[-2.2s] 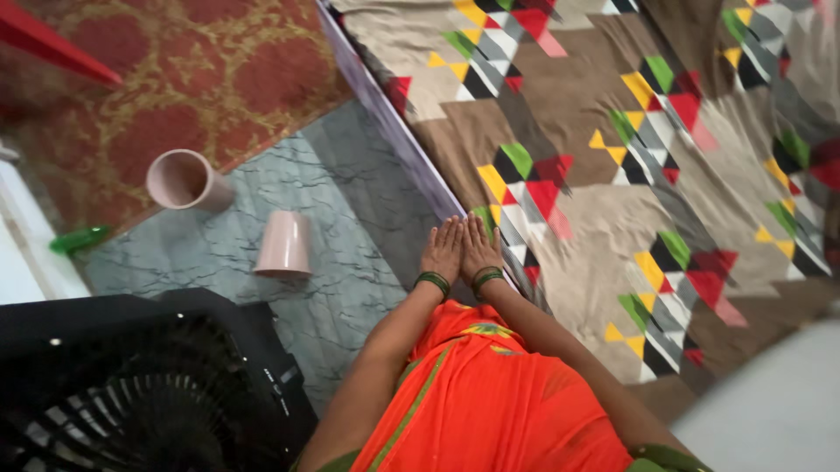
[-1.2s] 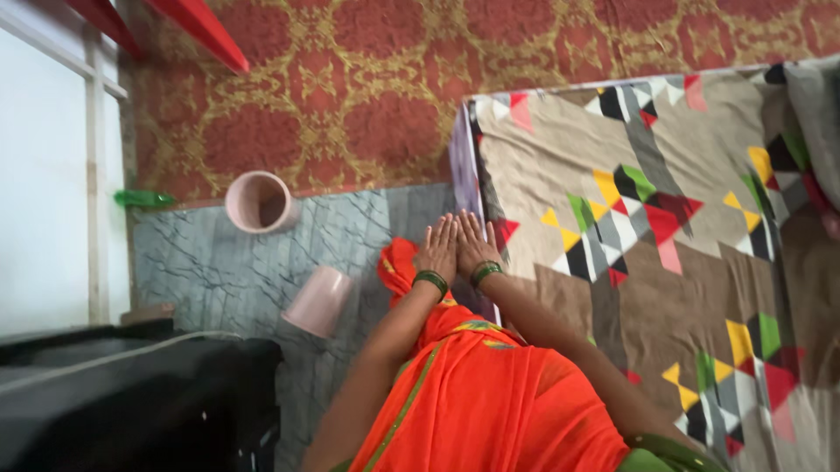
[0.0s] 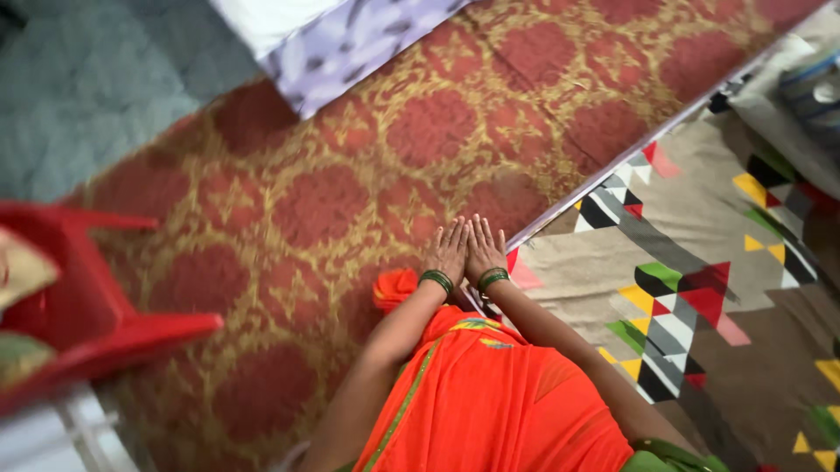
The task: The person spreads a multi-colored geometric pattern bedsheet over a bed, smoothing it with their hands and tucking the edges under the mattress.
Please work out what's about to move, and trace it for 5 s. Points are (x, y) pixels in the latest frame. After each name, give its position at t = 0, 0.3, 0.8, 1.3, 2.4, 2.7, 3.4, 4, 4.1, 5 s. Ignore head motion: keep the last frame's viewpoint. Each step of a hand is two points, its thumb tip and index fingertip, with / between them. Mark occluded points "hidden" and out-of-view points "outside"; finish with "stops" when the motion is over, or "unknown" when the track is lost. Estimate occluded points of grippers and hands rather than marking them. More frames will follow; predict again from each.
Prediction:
left hand: (461, 250)/(464, 224) (466, 196)/(479, 174) (519, 151)/(544, 138) (610, 90)/(634, 79) (537, 122)/(562, 115) (521, 136)/(548, 127) (631, 69)/(656, 65) (720, 21)/(744, 15) (729, 7)/(754, 2) outside
right hand: (467, 248)/(468, 220) (473, 198)/(484, 175) (518, 150)/(552, 133) (615, 98)/(638, 87) (544, 128)/(568, 121) (525, 141)/(552, 134) (635, 71)/(660, 68) (726, 23)/(748, 20) (733, 11)/(755, 8) outside

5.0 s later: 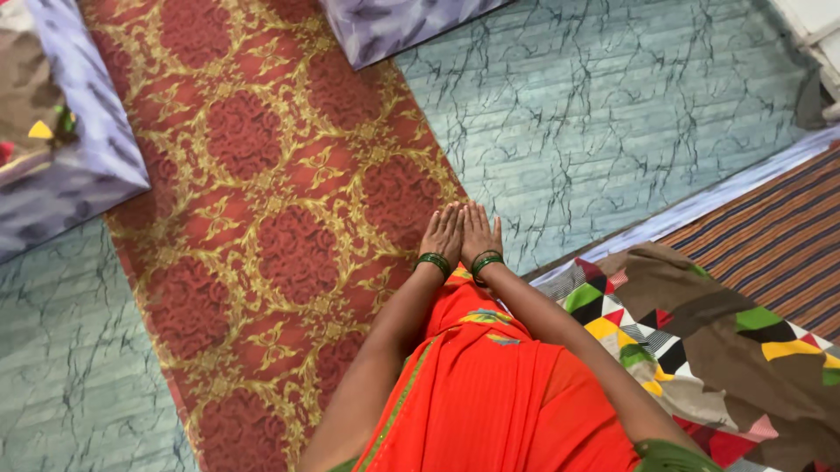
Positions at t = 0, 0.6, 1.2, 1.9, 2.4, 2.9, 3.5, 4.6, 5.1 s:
geometric pattern bedsheet: (709, 374) (709, 374) (709, 374) (709, 374) (709, 374) (709, 374) (682, 340) (778, 367) (810, 366)
left hand: (456, 236)/(461, 208) (515, 165)/(534, 144) (607, 178)/(633, 172) (694, 230)/(715, 246) (703, 234)/(711, 256) (686, 244)/(692, 265) (671, 261)/(668, 267) (764, 271)/(757, 279) (802, 230)/(795, 227)
right hand: (463, 234)/(466, 205) (519, 167)/(539, 146) (612, 178)/(637, 176) (692, 224)/(719, 248) (686, 234)/(695, 259) (665, 244)/(666, 266) (656, 235)/(644, 255) (695, 223)/(687, 225) (696, 220)/(685, 222)

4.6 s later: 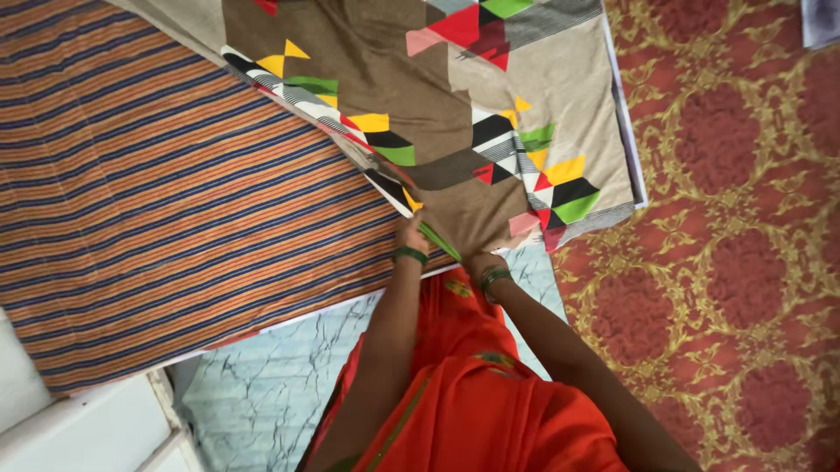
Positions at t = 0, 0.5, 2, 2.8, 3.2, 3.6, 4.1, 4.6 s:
geometric pattern bedsheet: (440, 98) (405, 94) (343, 97) (339, 128) (334, 129) (308, 143) (311, 163) (307, 160)
left hand: (420, 207)/(417, 197) (339, 242)/(335, 244) (283, 233)/(289, 214) (304, 268)/(299, 260) (310, 264)/(311, 254) (197, 253)/(197, 247) (248, 292)/(252, 285) (103, 266)/(114, 258)
right hand: (471, 269)/(472, 267) (482, 274)/(483, 272) (374, 291)/(376, 284) (341, 298)/(340, 283) (328, 294)/(341, 290) (327, 310)/(329, 308) (238, 320)/(249, 297) (268, 315)/(281, 314)

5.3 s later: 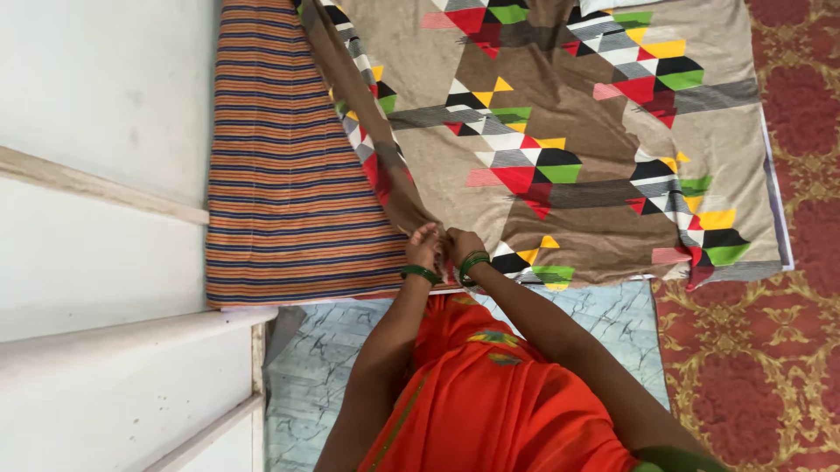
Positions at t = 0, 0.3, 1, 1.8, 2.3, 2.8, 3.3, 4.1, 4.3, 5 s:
geometric pattern bedsheet: (551, 131) (547, 128) (482, 138) (476, 130) (426, 132) (403, 141) (394, 154) (383, 180) (383, 182) (379, 195)
left hand: (437, 227)/(435, 220) (387, 208)/(383, 197) (310, 225)/(308, 225) (276, 200)/(274, 185) (208, 227)/(219, 216) (230, 255)/(229, 241) (226, 269)/(226, 271) (222, 277)/(217, 283) (218, 279)/(214, 285) (225, 252)/(218, 249)
right hand: (443, 239)/(450, 239) (422, 251)/(422, 250) (352, 271)/(361, 248) (344, 262)/(354, 259) (315, 270)/(316, 259) (294, 282)/(297, 278) (297, 279)/(301, 272) (323, 265)/(326, 260) (331, 276)/(341, 258) (341, 268)/(342, 265)

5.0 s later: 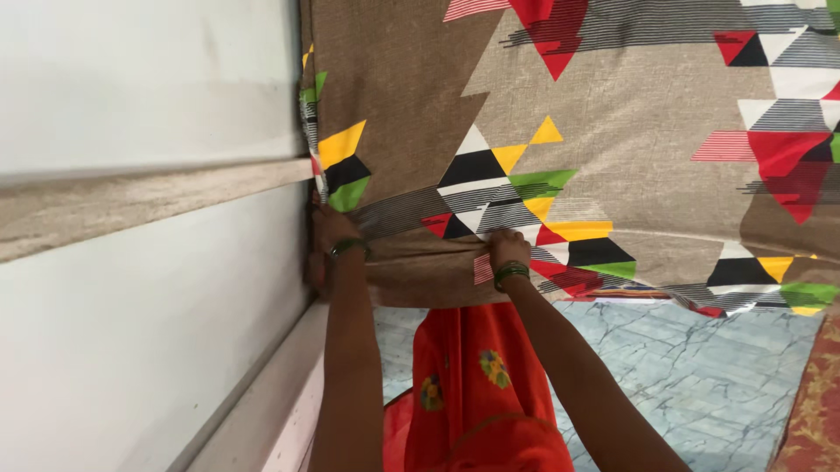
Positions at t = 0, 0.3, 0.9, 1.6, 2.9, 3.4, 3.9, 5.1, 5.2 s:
geometric pattern bedsheet: (577, 144) (594, 136) (585, 146) (566, 166) (563, 199) (539, 211) (539, 211) (523, 205) (526, 204)
left hand: (332, 208)/(320, 201) (316, 209)/(315, 210) (387, 200)/(358, 190) (420, 238)/(360, 216) (414, 292)/(410, 295) (395, 303)/(380, 307) (469, 301)/(466, 285) (532, 292)/(530, 289) (531, 297)/(529, 294)
right hand: (495, 244)/(495, 239) (484, 257)/(485, 258) (479, 260)/(478, 253) (479, 268)/(481, 252) (540, 310)/(532, 302) (509, 327)/(510, 322) (571, 288)/(576, 296) (610, 302)/(606, 306) (609, 305)/(605, 308)

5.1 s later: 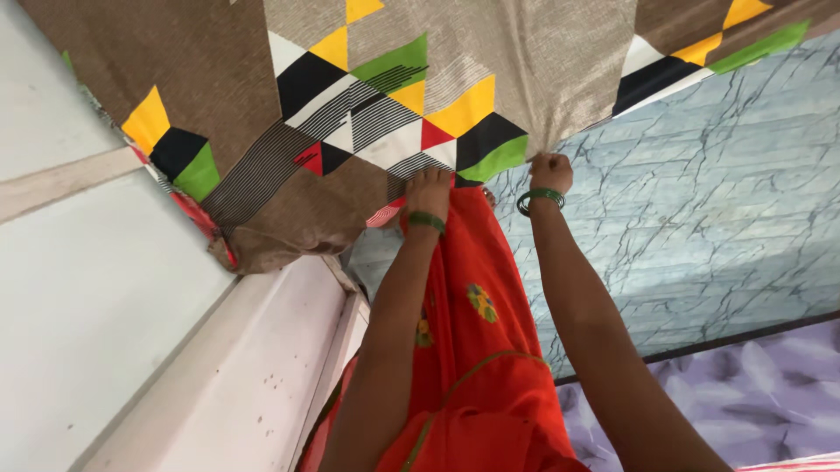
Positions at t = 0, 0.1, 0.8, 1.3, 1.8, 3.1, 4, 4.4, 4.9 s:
geometric pattern bedsheet: (394, 92) (397, 89) (409, 84) (427, 57) (436, 30) (508, 9) (519, 22) (517, 30) (532, 16)
left hand: (442, 183)/(441, 180) (442, 188)/(442, 186) (486, 162)/(485, 159) (483, 156)/(483, 156) (485, 162)/(483, 161) (481, 164)/(482, 158) (530, 150)/(520, 144) (608, 117)/(602, 109) (639, 125)/(622, 109)
right hand: (544, 153)/(543, 160) (545, 156)/(543, 163) (592, 124)/(592, 131) (532, 141)/(538, 119) (536, 154)/(535, 145) (604, 113)/(602, 111) (664, 97)/(669, 73) (683, 92)/(681, 95) (692, 92)/(689, 79)

